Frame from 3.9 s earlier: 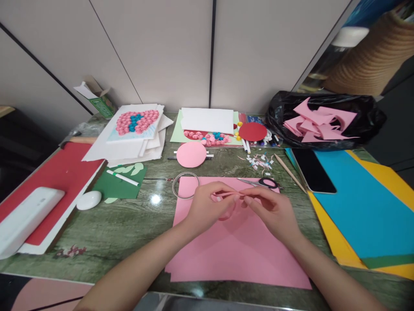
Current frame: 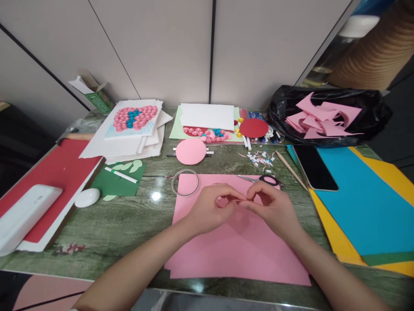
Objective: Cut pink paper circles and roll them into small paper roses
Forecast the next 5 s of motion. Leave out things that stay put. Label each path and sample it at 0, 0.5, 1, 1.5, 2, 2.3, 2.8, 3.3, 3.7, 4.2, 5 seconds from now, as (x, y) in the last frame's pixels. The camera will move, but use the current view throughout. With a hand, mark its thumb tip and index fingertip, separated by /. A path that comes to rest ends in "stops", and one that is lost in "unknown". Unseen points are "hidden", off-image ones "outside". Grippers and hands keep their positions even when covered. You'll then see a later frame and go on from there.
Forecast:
left hand: (236, 204)/(247, 204) (245, 212)/(248, 207) (246, 212)/(252, 210) (246, 212)/(252, 214) (240, 197)/(245, 204) (237, 198)/(249, 201) (235, 207)/(255, 196) (238, 211)/(260, 196) (242, 214)/(265, 198) (240, 215)/(250, 194) (250, 215)/(247, 193)
right hand: (238, 202)/(248, 202) (238, 202)/(251, 202) (246, 204)/(258, 205) (243, 206)/(257, 207) (242, 199)/(244, 195) (245, 196)/(243, 193) (246, 195)/(251, 197) (245, 196)/(254, 200) (244, 196)/(255, 199) (240, 198)/(249, 188) (243, 200)/(251, 209)

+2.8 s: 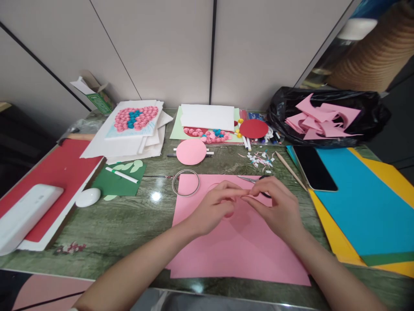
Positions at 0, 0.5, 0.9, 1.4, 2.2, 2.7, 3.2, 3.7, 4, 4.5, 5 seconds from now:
left hand: (235, 207)/(255, 196) (238, 210)/(260, 196) (242, 214)/(264, 198) (240, 215)/(250, 194) (250, 215)/(247, 193) (246, 204)/(241, 188) (243, 202)/(239, 184) (249, 212)/(246, 190) (253, 213)/(248, 194) (244, 202)/(239, 186) (248, 208)/(241, 186)
right hand: (246, 195)/(250, 197) (244, 196)/(253, 199) (244, 196)/(255, 199) (240, 198)/(249, 188) (243, 200)/(251, 209) (242, 199)/(243, 204) (244, 198)/(233, 197) (242, 199)/(251, 207) (239, 203)/(250, 209) (242, 202)/(239, 201) (244, 198)/(241, 197)

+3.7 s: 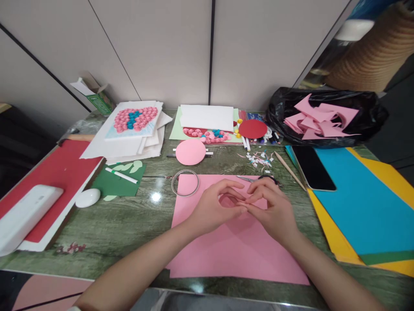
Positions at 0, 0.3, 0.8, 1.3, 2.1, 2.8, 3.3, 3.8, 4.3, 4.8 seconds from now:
left hand: (248, 211)/(244, 190) (251, 213)/(246, 194) (243, 202)/(238, 186) (246, 207)/(240, 186) (250, 211)/(244, 191) (243, 202)/(238, 185) (248, 206)/(240, 187) (250, 210)/(245, 191) (243, 204)/(241, 186) (242, 200)/(238, 185)
right hand: (241, 199)/(249, 206) (238, 203)/(249, 209) (241, 201)/(238, 200) (243, 198)/(240, 197) (240, 202)/(247, 209) (240, 201)/(235, 199) (240, 199)/(240, 200) (238, 201)/(248, 208) (241, 202)/(240, 201) (241, 197)/(233, 196)

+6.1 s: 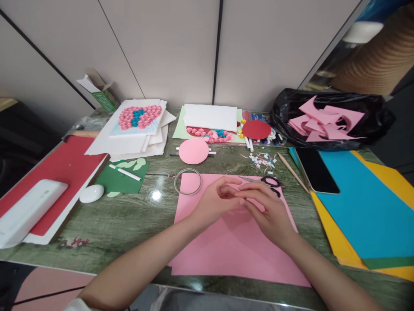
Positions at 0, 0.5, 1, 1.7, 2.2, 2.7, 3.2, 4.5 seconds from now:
left hand: (247, 201)/(242, 186) (252, 209)/(246, 189) (253, 210)/(247, 192) (246, 201)/(241, 186) (249, 203)/(244, 187) (252, 209)/(247, 191) (246, 201)/(242, 185) (247, 204)/(245, 186)
right hand: (244, 199)/(236, 197) (244, 199)/(246, 203) (243, 201)/(249, 207) (245, 199)/(234, 194) (245, 198)/(241, 199) (244, 200)/(249, 207) (246, 199)/(239, 196) (245, 200)/(243, 200)

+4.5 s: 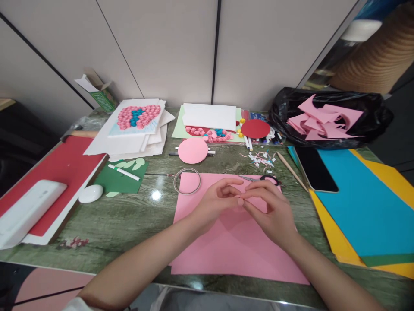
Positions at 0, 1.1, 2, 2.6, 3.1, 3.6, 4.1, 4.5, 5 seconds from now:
left hand: (246, 203)/(244, 184) (250, 205)/(246, 189) (251, 207)/(246, 188) (247, 202)/(242, 186) (246, 201)/(244, 185) (254, 212)/(250, 192) (247, 202)/(241, 184) (247, 201)/(241, 183) (253, 211)/(247, 189)
right hand: (244, 198)/(242, 199) (241, 198)/(244, 203) (244, 198)/(247, 203) (244, 198)/(243, 199) (244, 198)/(235, 195) (242, 200)/(251, 208) (244, 200)/(240, 198) (244, 199)/(235, 194) (243, 200)/(250, 207)

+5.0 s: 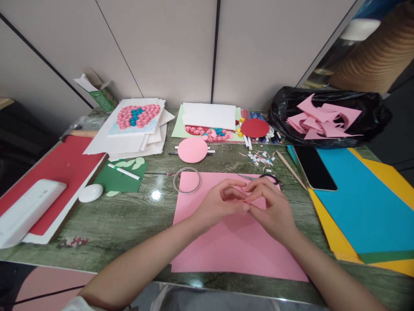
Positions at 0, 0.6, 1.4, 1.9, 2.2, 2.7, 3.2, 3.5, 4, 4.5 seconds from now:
left hand: (253, 209)/(247, 188) (245, 200)/(241, 181) (253, 210)/(247, 186) (252, 207)/(246, 186) (246, 203)/(242, 183) (248, 203)/(243, 184) (250, 205)/(245, 186) (245, 200)/(242, 181) (246, 200)/(244, 184) (250, 204)/(245, 186)
right hand: (243, 198)/(250, 205) (244, 197)/(239, 196) (242, 198)/(248, 204) (241, 200)/(248, 205) (242, 199)/(240, 198) (243, 196)/(241, 198) (242, 198)/(246, 202) (243, 197)/(239, 196) (242, 196)/(239, 197) (243, 197)/(245, 201)

